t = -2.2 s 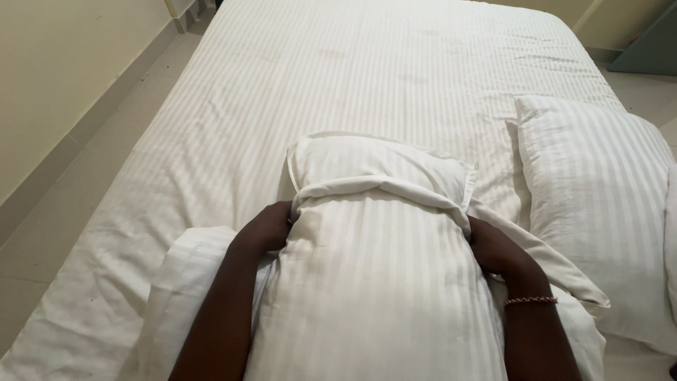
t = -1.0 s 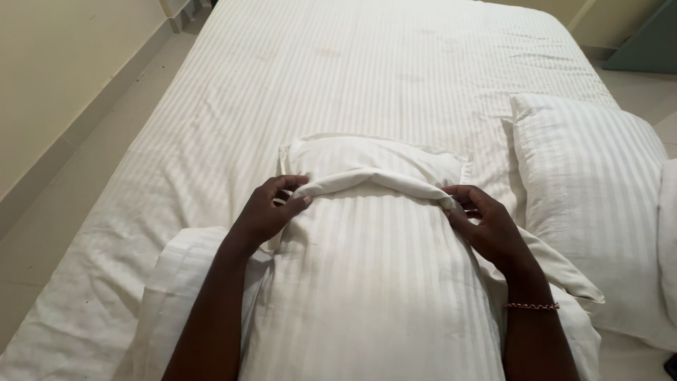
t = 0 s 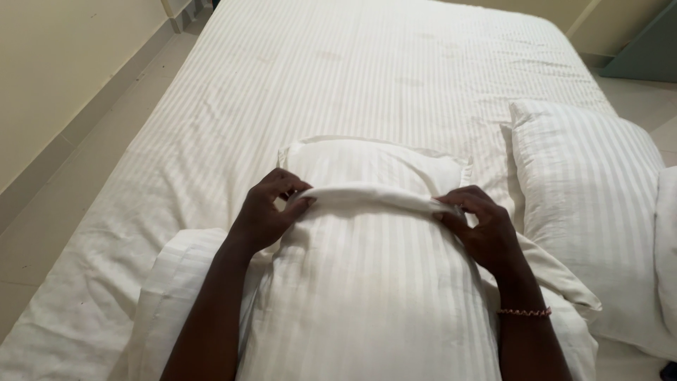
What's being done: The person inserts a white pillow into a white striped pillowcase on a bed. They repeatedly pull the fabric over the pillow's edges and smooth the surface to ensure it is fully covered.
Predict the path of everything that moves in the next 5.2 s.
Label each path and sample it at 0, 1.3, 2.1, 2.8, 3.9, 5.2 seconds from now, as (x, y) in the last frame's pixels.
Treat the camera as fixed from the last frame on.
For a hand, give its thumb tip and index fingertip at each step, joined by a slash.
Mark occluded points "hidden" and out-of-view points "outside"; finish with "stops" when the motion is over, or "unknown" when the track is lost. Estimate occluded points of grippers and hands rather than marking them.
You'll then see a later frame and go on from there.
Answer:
left hand: (312, 205)/(311, 196) (292, 230)/(296, 214) (300, 230)/(303, 225) (302, 223)/(294, 229) (305, 218)/(299, 207) (304, 213)/(305, 213)
right hand: (436, 215)/(437, 201) (453, 237)/(455, 229) (448, 236)/(446, 228) (453, 226)/(446, 216) (455, 234)/(454, 219) (467, 238)/(462, 230)

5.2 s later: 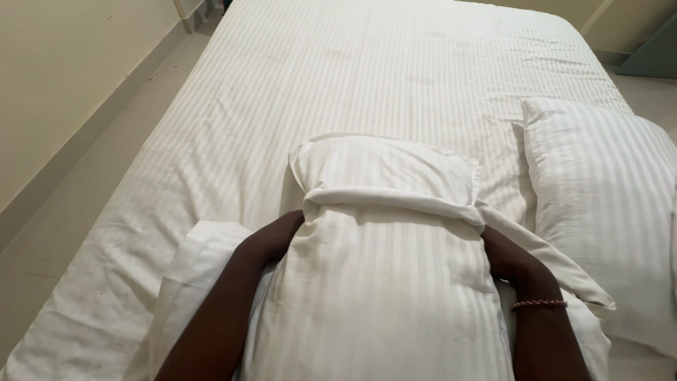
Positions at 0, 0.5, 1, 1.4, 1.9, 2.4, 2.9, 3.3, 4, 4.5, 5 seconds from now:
white striped pillow: (383, 286) (387, 270) (380, 281) (379, 284) (379, 284) (378, 289) (378, 293) (379, 296) (383, 291) (377, 290) (377, 289)
white striped pillowcase: (386, 176) (391, 148) (381, 168) (381, 170) (381, 173) (380, 179) (380, 182) (378, 182) (386, 178) stops
left hand: (311, 206)/(312, 207) (294, 210)/(303, 200) (300, 223)/(290, 220) (299, 204)/(302, 190) (300, 210)/(312, 189) (317, 220)/(317, 208) (321, 231)/(325, 216) (293, 226)/(296, 222) (305, 225)/(316, 229) (293, 219)/(300, 222) (305, 214)/(309, 191)
right hand: (476, 235)/(470, 227) (482, 222)/(471, 213) (491, 235)/(480, 229) (475, 224)/(465, 212) (475, 230)/(463, 218) (464, 236)/(459, 227) (454, 241)/(445, 230) (480, 245)/(475, 239) (477, 233)/(468, 225) (475, 252)/(472, 238) (475, 235)/(466, 213)

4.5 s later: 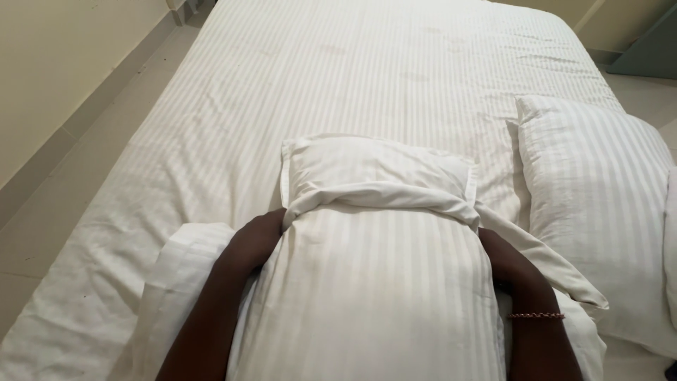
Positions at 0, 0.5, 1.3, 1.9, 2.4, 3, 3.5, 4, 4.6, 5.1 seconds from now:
white striped pillow: (373, 286) (374, 284) (377, 258) (366, 268) (368, 271) (375, 276) (477, 200) (337, 253) (344, 254) (340, 261)
white striped pillowcase: (381, 175) (381, 173) (374, 132) (363, 149) (366, 152) (372, 160) (437, 34) (370, 139) (379, 139) (379, 144)
left hand: (291, 215)/(297, 217) (302, 209)/(306, 186) (312, 176)/(303, 172) (303, 190)/(308, 174) (314, 194)/(315, 168) (308, 197)/(265, 186) (324, 264)/(343, 216) (278, 182)/(273, 176) (302, 155)/(306, 146) (312, 159)/(316, 150)
right hand: (469, 249)/(467, 235) (471, 231)/(462, 210) (450, 189)/(448, 177) (438, 201)/(439, 186) (430, 207)/(423, 183) (472, 204)/(467, 229) (513, 143)/(496, 118) (439, 189)/(431, 179) (436, 215)/(438, 203) (422, 212)/(421, 198)

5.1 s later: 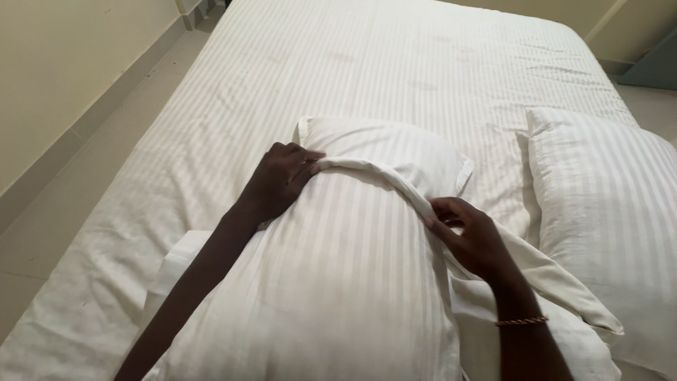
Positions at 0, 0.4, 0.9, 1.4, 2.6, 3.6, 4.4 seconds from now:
white striped pillow: (344, 270) (342, 268) (340, 276) (343, 278) (344, 273) (378, 264) (377, 274)
white striped pillowcase: (385, 152) (388, 151) (385, 158) (391, 157) (383, 160) (379, 139) (380, 150)
left hand: (317, 167)/(321, 158) (318, 174)/(321, 168) (345, 185)/(345, 182) (372, 189)/(372, 182) (305, 181)/(272, 177) (302, 185)/(301, 179) (311, 196)/(313, 187)
right hand: (428, 223)/(427, 208) (426, 226)/(421, 212) (411, 215)/(402, 202) (397, 202)/(392, 186) (430, 223)/(446, 236) (452, 194)/(445, 176) (439, 204)/(436, 195)

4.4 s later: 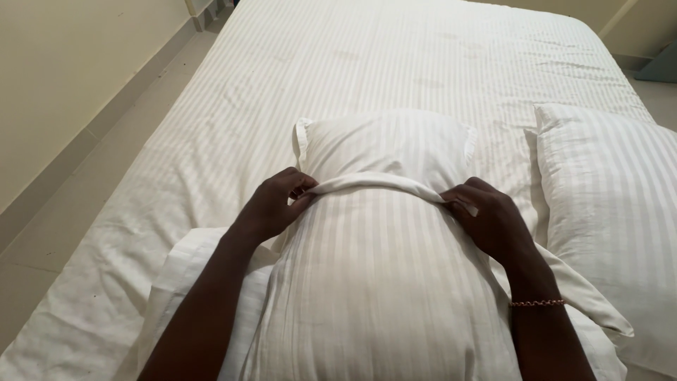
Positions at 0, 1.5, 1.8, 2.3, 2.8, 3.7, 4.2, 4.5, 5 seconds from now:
white striped pillow: (381, 275) (381, 281) (387, 283) (488, 231) (345, 254) (368, 274) (373, 276) (371, 272) (372, 268)
white striped pillowcase: (384, 151) (388, 160) (385, 165) (471, 41) (386, 143) (369, 155) stops
left hand: (315, 197)/(317, 188) (338, 207)/(333, 195) (351, 251)/(295, 227) (380, 271)/(368, 230) (296, 254)/(303, 251) (274, 216)/(278, 210) (308, 196)/(307, 189) (290, 194)/(290, 188) (300, 197)/(299, 192)
right hand: (443, 205)/(441, 197) (427, 222)/(424, 204) (460, 260)/(472, 280) (540, 185)/(515, 149) (429, 229)/(445, 206) (469, 217)/(474, 216) (464, 222)/(462, 213) (462, 227)/(459, 218) (457, 226)/(457, 216)

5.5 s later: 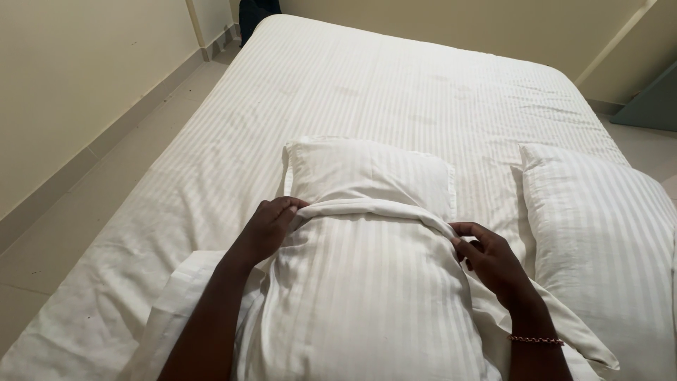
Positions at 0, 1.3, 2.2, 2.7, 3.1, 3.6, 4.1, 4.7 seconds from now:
white striped pillow: (370, 291) (374, 295) (370, 301) (370, 303) stops
white striped pillowcase: (371, 181) (373, 186) (374, 189) (374, 191) stops
left hand: (295, 208)/(308, 207) (336, 230)/(337, 224) (359, 239)/(358, 234) (325, 235)/(324, 230) (325, 241)/(321, 227) (302, 250)/(302, 235) (305, 246)/(304, 234) (299, 248)/(293, 235)
right hand: (453, 245)/(445, 232) (427, 249)/(428, 237) (407, 251)/(404, 238) (429, 248)/(426, 236) (422, 254)/(431, 246) (446, 258)/(449, 248) (447, 261)/(451, 242) (454, 257)/(458, 252)

